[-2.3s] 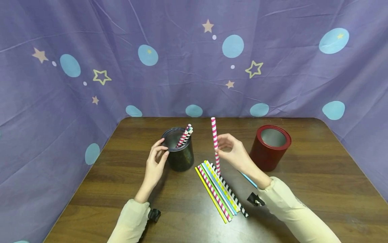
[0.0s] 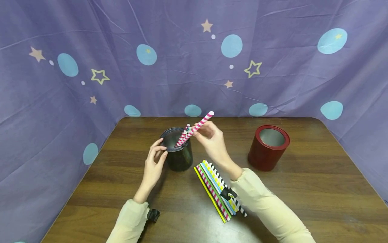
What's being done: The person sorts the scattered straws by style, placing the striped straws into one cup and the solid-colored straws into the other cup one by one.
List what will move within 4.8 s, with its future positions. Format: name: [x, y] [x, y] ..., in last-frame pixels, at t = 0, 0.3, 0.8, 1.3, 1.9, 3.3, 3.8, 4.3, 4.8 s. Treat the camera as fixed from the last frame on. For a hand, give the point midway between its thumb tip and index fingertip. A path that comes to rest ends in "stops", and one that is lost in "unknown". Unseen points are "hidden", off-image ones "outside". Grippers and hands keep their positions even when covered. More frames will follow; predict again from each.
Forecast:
pink and white striped straw: [193, 130] [190, 131] [185, 140] stops
right hand: [190, 129] [188, 130] [186, 132] [190, 137] [195, 144] [209, 165] [214, 173] [215, 176] [214, 177]

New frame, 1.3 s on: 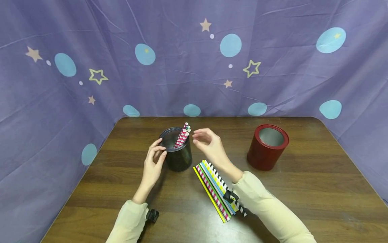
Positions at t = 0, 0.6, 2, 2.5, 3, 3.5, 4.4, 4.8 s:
right hand: [189, 137] [195, 144] [208, 165] [213, 172] [214, 175] stops

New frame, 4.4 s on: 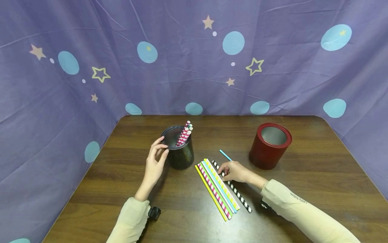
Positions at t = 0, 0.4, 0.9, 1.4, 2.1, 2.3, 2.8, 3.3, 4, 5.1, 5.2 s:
black and white striped straw: [232, 186] [232, 186] [231, 184] [229, 179] [224, 169] [221, 163] [217, 152] [214, 144] [209, 136] [198, 129] [196, 129]
right hand: [216, 177] [216, 176] [217, 172] [214, 167] [212, 157] [213, 152] [213, 145] [212, 139] [209, 133] [199, 126] [197, 127]

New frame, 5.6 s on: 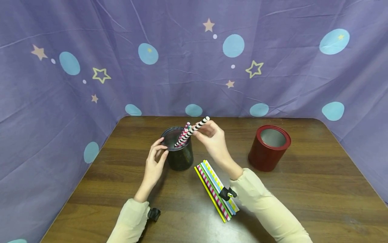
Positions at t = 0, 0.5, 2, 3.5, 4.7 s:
black and white striped straw: [191, 132] [188, 135] [176, 144] stops
right hand: [191, 129] [187, 131] [198, 155] [208, 171] [209, 175]

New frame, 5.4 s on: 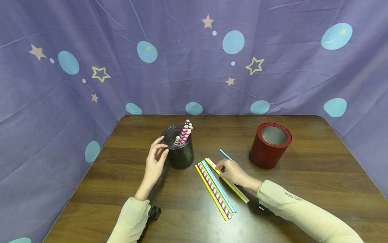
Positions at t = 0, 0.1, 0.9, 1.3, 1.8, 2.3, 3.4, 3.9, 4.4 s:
yellow and white striped straw: [226, 180] [227, 180] [229, 180] [228, 180] [227, 179] [226, 174] [222, 158] [219, 147] [215, 136]
right hand: [214, 172] [214, 172] [214, 174] [214, 173] [213, 170] [213, 164] [216, 148] [215, 140] [213, 131]

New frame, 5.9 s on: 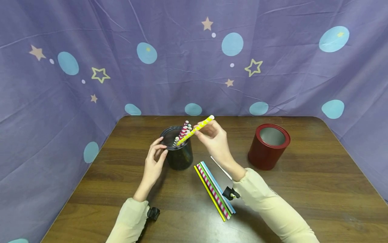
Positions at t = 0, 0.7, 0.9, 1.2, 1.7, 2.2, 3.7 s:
yellow and white striped straw: [195, 130] [179, 142] stops
right hand: [193, 129] [186, 133] [187, 135] [189, 142] [193, 152] [196, 161] [200, 175]

